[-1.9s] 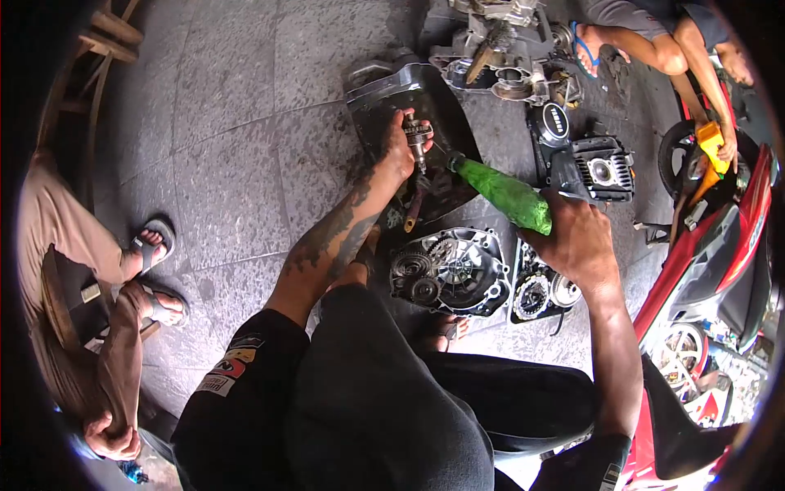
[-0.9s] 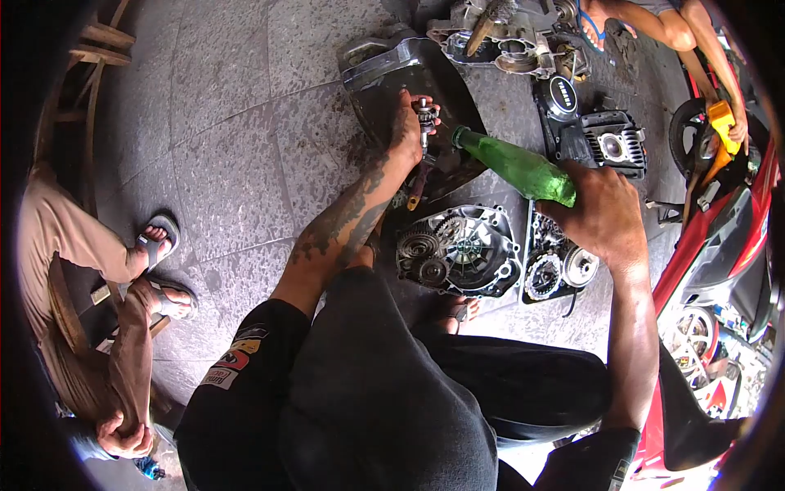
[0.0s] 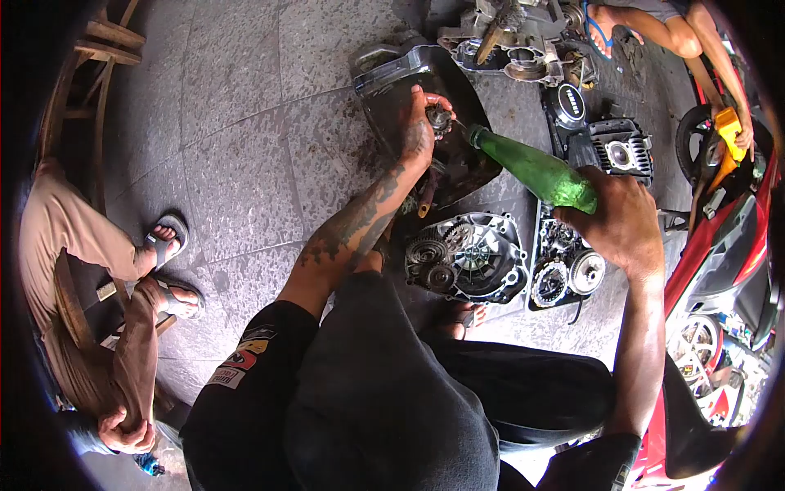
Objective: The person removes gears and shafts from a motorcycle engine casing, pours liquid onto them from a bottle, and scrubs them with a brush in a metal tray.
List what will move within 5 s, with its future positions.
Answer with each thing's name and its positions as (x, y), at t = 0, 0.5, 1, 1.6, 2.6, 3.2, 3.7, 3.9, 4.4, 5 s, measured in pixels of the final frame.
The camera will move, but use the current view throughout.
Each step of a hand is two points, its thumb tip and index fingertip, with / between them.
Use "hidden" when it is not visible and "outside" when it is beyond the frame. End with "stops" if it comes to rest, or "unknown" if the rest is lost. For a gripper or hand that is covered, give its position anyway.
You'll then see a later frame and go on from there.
green plastic bottle: (535, 169) (535, 176) (531, 182) (531, 182) (530, 183) (529, 183) (527, 192) (527, 189) (532, 187) (527, 192)
left hand: (416, 85)/(446, 106) (413, 85)/(444, 105) (409, 84)/(448, 108) (408, 85)/(451, 108) (412, 95)/(436, 109) (410, 97)/(435, 106) (408, 91)/(432, 101) (407, 91)/(430, 99) (415, 88)/(428, 90) (417, 81)/(430, 91)
right hand: (569, 211)/(582, 178) (569, 217)/(580, 184) (568, 220)/(579, 188) (566, 221)/(575, 187) (565, 218)/(570, 184) (563, 219)/(571, 186) (560, 224)/(571, 200) stops

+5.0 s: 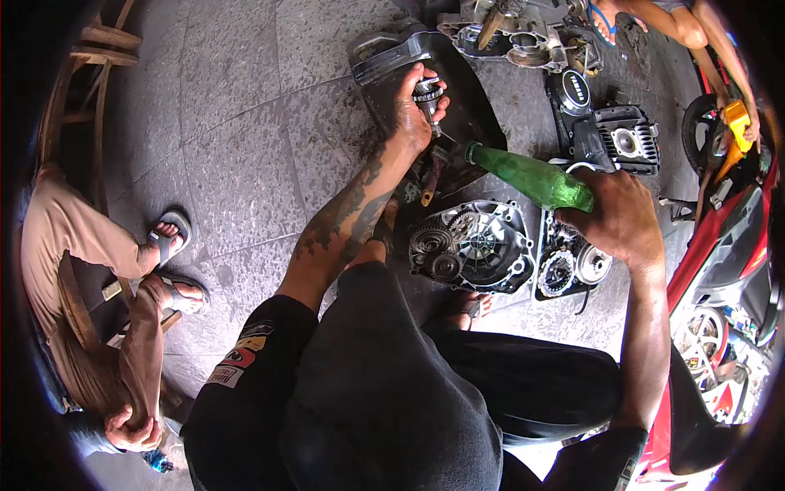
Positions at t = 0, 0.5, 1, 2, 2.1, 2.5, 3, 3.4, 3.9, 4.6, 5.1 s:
green plastic bottle: (532, 178) (533, 177) (535, 174) (533, 174) (531, 177) (532, 178) (533, 176) (536, 167) (539, 163) (590, 198) (605, 375)
steel shaft with gear: (428, 103) (432, 101) (428, 101) (427, 102) (426, 103) (421, 102) (422, 104) (429, 105) (439, 115) (412, 95) (427, 97)
left hand: (416, 67)/(430, 77) (415, 71)/(432, 74) (420, 83)/(417, 77) (405, 78)/(419, 78) (404, 76)/(423, 77) (399, 74)/(425, 76) (405, 76)/(426, 79) (416, 73)/(437, 81) (431, 85)/(452, 92) (457, 85)/(451, 78) (459, 122)/(458, 106)
right hand: (567, 210)/(576, 187) (567, 208)/(578, 185) (568, 207)/(580, 183) (568, 209)/(577, 184) (568, 212)/(577, 183) (570, 215)/(577, 185) (572, 212)/(577, 181) (575, 207)/(580, 173) (578, 200)/(584, 166) (578, 257)/(601, 232) (585, 380)/(589, 375)

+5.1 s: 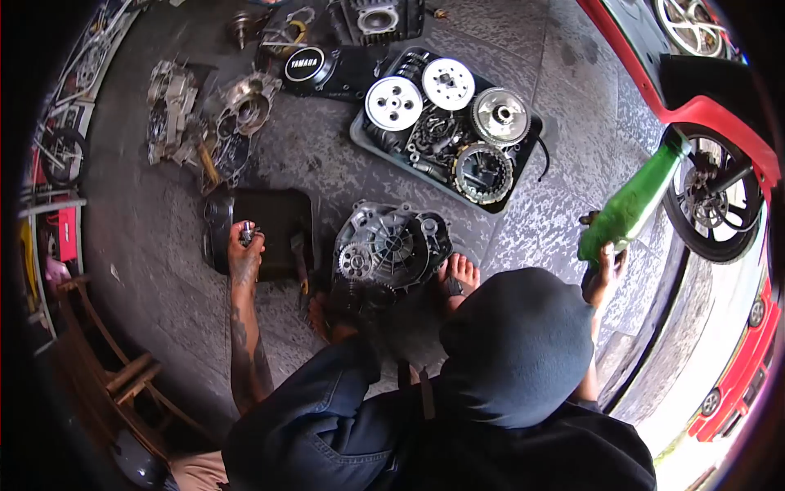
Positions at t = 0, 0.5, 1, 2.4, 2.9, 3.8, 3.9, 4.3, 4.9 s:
green plastic bottle: (632, 200) (654, 202) (612, 206) (524, 242) (496, 252) stops
steel shaft with gear: (248, 233) (429, 129) (443, 139) (419, 140) stops
round steel gear: (347, 292) (347, 292) (347, 292) (352, 295) (352, 299) (263, 273) (242, 268) (231, 255) (255, 239)
wooden-handled brush: (300, 260) (300, 260) (300, 260) (300, 260) (300, 260) (300, 268) (300, 268) (300, 272) (235, 236)
left hand: (261, 230)/(253, 221) (439, 139)/(432, 112) (449, 143)/(446, 113) (348, 305)/(335, 287) (353, 309)/(340, 294) (232, 282)/(250, 257) (213, 278)/(229, 256) (207, 267)/(213, 240) (228, 244)/(240, 224)
right hand: (606, 241)/(614, 222) (621, 243)/(619, 221) (576, 233)/(590, 222) (442, 259)/(455, 250) (447, 257)/(460, 249) (331, 251)/(312, 248) (322, 245)/(298, 247) (304, 259)/(292, 259) (232, 249)/(232, 243)

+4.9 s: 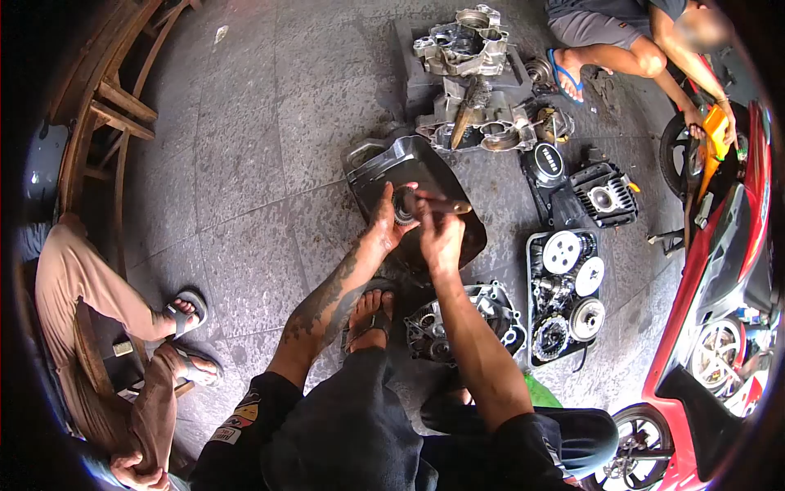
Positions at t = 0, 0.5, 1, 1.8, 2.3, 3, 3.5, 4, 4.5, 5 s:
wooden-handled brush: (439, 205) (434, 216) (442, 200) (464, 218) (451, 205) (446, 199) (457, 198) (445, 207) (433, 250) hidden
left hand: (388, 181)/(415, 185) (381, 183)/(412, 190) (388, 188)/(416, 192) (407, 181)/(418, 189) (402, 179)/(430, 190) (403, 183)/(430, 192) (401, 178)/(425, 187) (399, 179)/(429, 187) (399, 176)/(411, 180) (415, 194)/(423, 199)
right hand: (423, 206)/(424, 201) (425, 214)/(427, 211) (431, 201)/(431, 197) (450, 212)/(449, 209) (437, 202)/(436, 197) (430, 199)/(432, 194) (439, 197)/(438, 191) (435, 209)/(437, 206) (439, 256)/(435, 245) (633, 352)/(632, 331)

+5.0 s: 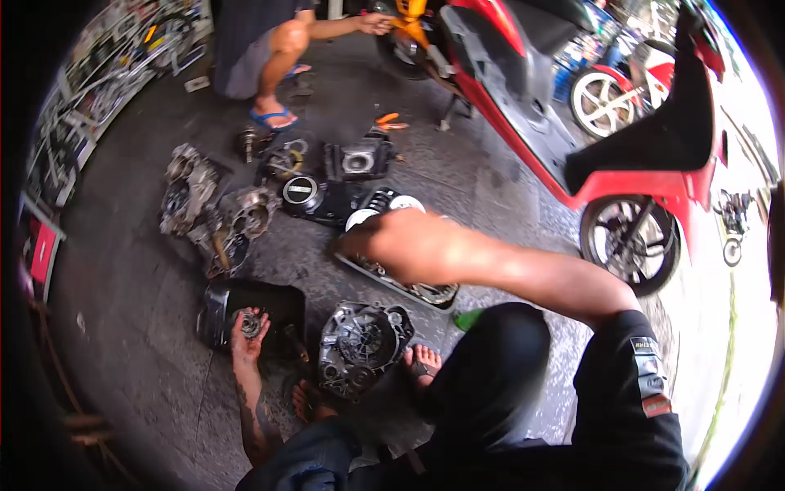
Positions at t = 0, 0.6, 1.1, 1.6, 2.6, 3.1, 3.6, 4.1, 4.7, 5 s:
green plastic bottle: (467, 319) (467, 319) (467, 319) (328, 304) (275, 307) (276, 307) (274, 310) (274, 305) (282, 311) (281, 314)
left hand: (241, 315)/(249, 312) (242, 310)/(249, 306) (253, 319)/(260, 313) (233, 315)/(244, 301) (234, 307)/(250, 299) (234, 308)/(250, 300) (224, 309)/(246, 302) (227, 310)/(249, 304) (232, 318)/(240, 300) (233, 315)/(238, 304)
right hand: (388, 255)/(360, 249) (509, 369)/(523, 357) (466, 328)/(481, 314) (362, 304)/(342, 275) (306, 304)/(296, 283) (303, 303)/(299, 284) (303, 308)/(296, 287) (303, 305)/(293, 282) (308, 309)/(302, 286) (305, 311)/(298, 289)

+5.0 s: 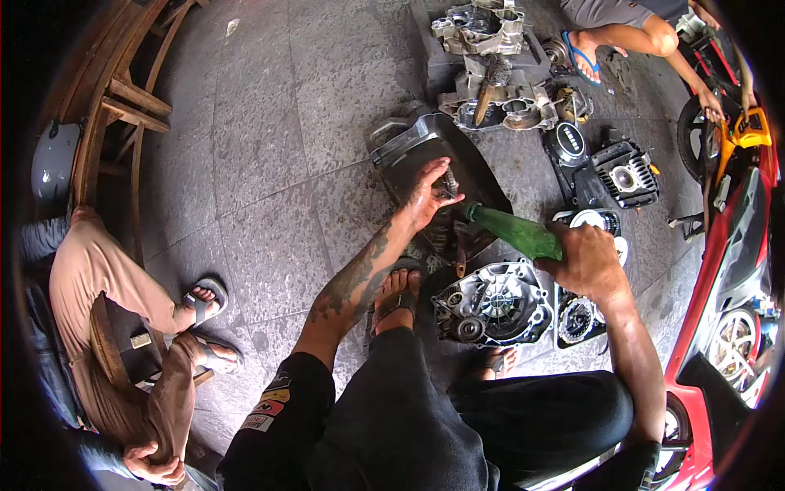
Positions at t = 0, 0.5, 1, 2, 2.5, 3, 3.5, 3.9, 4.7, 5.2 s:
green plastic bottle: (519, 233) (522, 223) (518, 227) (524, 229) (521, 225) (522, 228) (546, 256) (628, 344) (614, 399) (608, 385)
round steel gear: (446, 183) (448, 186) (453, 180) (456, 181) (456, 191) (460, 185) (461, 188) (478, 187) (591, 286) (593, 296)
left hand: (440, 165)/(451, 161) (448, 169)/(437, 170) (452, 173)/(449, 167) (457, 175)/(456, 171) (446, 174)/(448, 182) (461, 186)/(460, 175) (461, 190)/(466, 181) (472, 189)/(469, 174) (582, 288)/(584, 283) (590, 250)/(596, 245)
right hand: (544, 260)/(556, 237) (548, 253)/(560, 229) (546, 255)/(559, 229) (550, 256)/(562, 238) (546, 255)/(558, 234) (548, 260)/(557, 234) (551, 295)/(563, 262) (601, 369)/(615, 354) (597, 402)/(601, 394) (585, 385)/(599, 379)

